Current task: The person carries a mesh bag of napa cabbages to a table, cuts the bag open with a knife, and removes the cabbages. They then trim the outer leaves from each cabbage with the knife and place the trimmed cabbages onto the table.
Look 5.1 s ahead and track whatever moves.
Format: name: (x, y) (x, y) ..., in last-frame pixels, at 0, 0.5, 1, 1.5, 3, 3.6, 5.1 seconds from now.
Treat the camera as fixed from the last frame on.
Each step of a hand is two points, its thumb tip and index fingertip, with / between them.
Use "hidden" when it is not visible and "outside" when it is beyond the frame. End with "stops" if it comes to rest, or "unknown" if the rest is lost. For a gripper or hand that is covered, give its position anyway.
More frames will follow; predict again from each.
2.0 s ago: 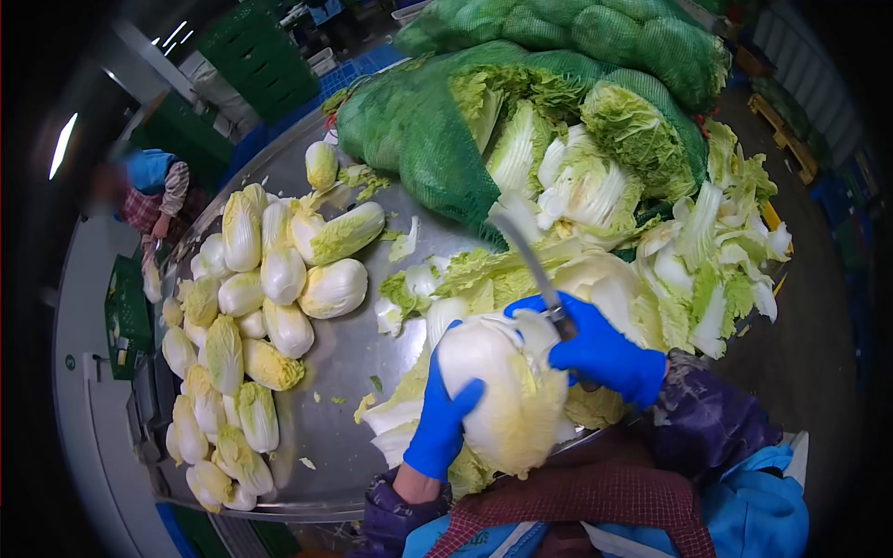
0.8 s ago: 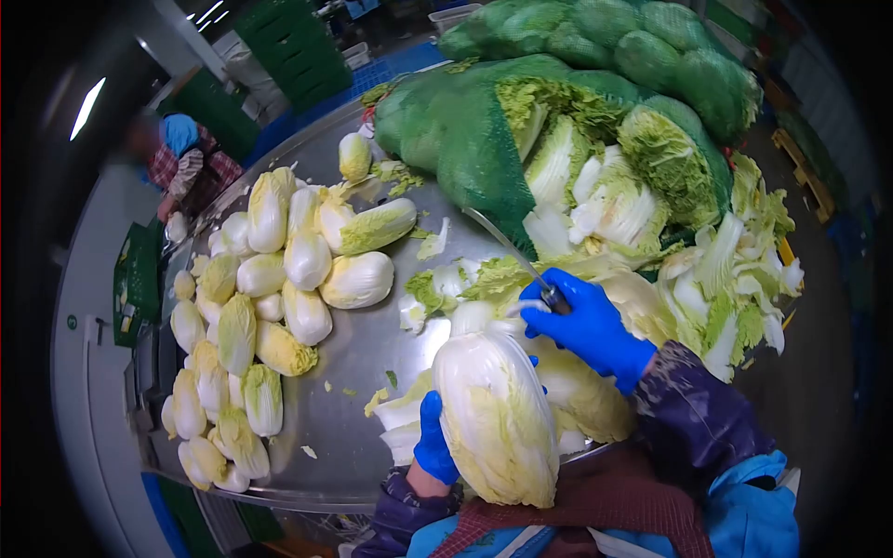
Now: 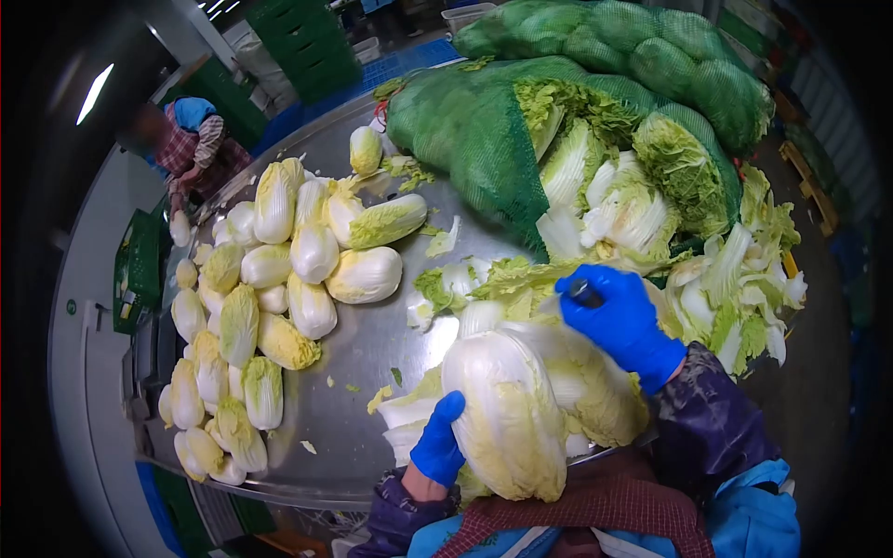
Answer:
curved knife: (580, 289) (556, 309) hidden hidden hidden (808, 220) (699, 255)
pale yellow napa cabbage: (504, 413) (354, 352) hidden hidden hidden hidden hidden
large leafy napa cabbage: (628, 213) (628, 213) (628, 213) (628, 213) (628, 213) (628, 213) (608, 315)
heap of loose cabbage leaves: (579, 363) (579, 363) (568, 353) (600, 348) (748, 291) (765, 259) (773, 257)
left hand: (456, 393)/(481, 370) (287, 344)/(320, 315) (189, 331)/(196, 315) (350, 253)/(364, 234) (418, 297)/(430, 287) (552, 280)/(548, 261) (607, 378)/(587, 319)
right hand: (565, 312)/(559, 295) (558, 356)/(551, 346) (533, 383)/(526, 367) (577, 412)/(573, 407) (785, 314)/(778, 323) (791, 234)/(793, 242) (663, 295)/(663, 282)

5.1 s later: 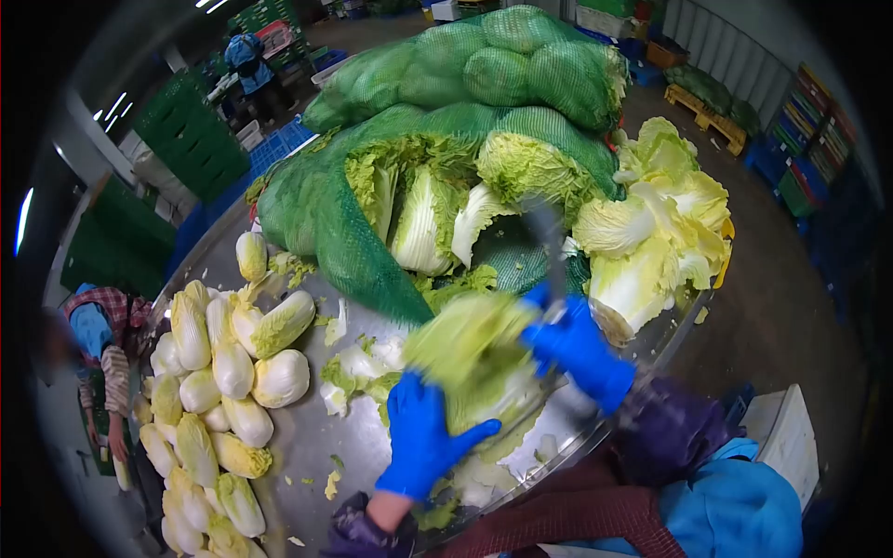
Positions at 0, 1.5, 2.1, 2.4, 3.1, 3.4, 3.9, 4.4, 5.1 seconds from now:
curved knife: (554, 272) (538, 359) (530, 389) (574, 341) (424, 379) (450, 339) (412, 345) (482, 421) (500, 466)
large leafy napa cabbage: (474, 365) (505, 397) (479, 413) (462, 408) (398, 424) (409, 432) (388, 419) (433, 449) (484, 468)
left hand: (493, 424)/(453, 377) (499, 451)/(453, 398) (447, 432)/(395, 383) (440, 384)/(424, 354) (405, 442)/(349, 397) (428, 461)/(364, 407) (421, 451)/(322, 399) (401, 453)/(396, 416) (455, 497)/(454, 429)
right hand: (521, 330)/(525, 312) (549, 389)/(548, 377) (540, 415)/(531, 358) (561, 356)/(560, 344) (442, 421)/(435, 376) (453, 379)/(448, 351) (418, 392)/(414, 366) (486, 454)/(477, 419) (546, 426)/(523, 418)

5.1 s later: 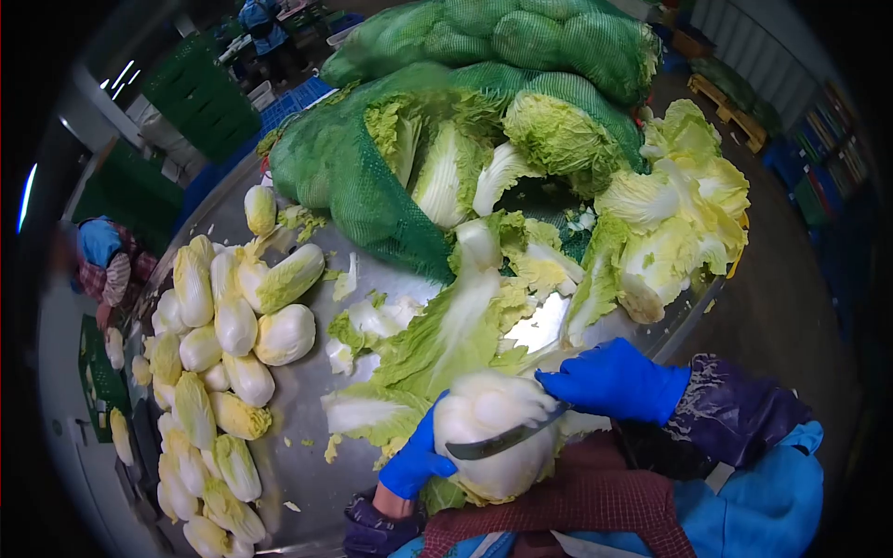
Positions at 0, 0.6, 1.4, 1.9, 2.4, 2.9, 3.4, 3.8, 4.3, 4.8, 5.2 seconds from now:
curved knife: (516, 434) (546, 383) (508, 343) (546, 288) (488, 309) (482, 348) (517, 278) (471, 385) (480, 431) (512, 374) (517, 299)
large leafy napa cabbage: (495, 435) (504, 437) (459, 406) (402, 413) (443, 390) (445, 393) (442, 412) (444, 415) (478, 442) (454, 412) (398, 404)
left hand: (464, 465)/(465, 393) (484, 468)/(476, 398) (405, 403)/(428, 378) (384, 388)/(438, 357) (395, 380)/(395, 348) (444, 420)/(392, 358) (407, 440)/(403, 387) (395, 438)/(406, 393) (463, 489)/(450, 405) (437, 450)/(425, 396) (325, 412)/(361, 366)
right hand: (566, 394)/(543, 384) (560, 367)/(533, 348) (515, 418)/(503, 364) (549, 332)/(549, 301) (491, 402)/(474, 328) (493, 406)/(481, 324) (527, 350)/(513, 305) (526, 383)/(521, 364) (547, 379)/(536, 373) (505, 416)/(494, 337) (522, 374)/(510, 293)

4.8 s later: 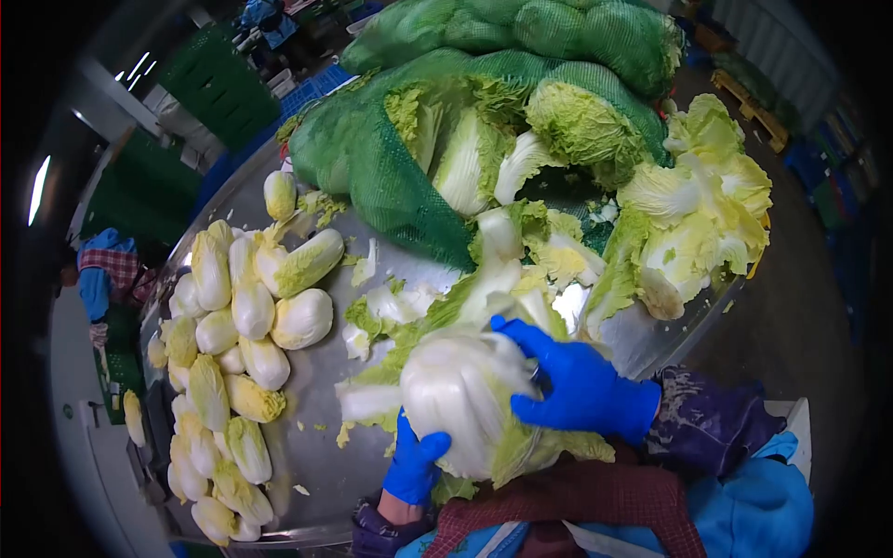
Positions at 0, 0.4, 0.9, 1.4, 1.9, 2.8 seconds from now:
curved knife: (527, 365) (536, 289) (505, 301) (495, 293) (484, 292) (468, 313)
large leafy napa cabbage: (467, 402) (412, 392) (433, 381) (436, 398) (432, 390) (462, 406)
left hand: (448, 440)/(439, 385) (338, 397)/(376, 352) (371, 373)/(415, 345) (388, 370)/(452, 334) (375, 389)/(408, 363) (401, 391)/(444, 370)
right hand: (518, 408)/(511, 327) (538, 366)/(529, 283) (503, 395)/(481, 334) (507, 375)/(497, 309) (477, 379)/(473, 318) (492, 402)/(478, 340)

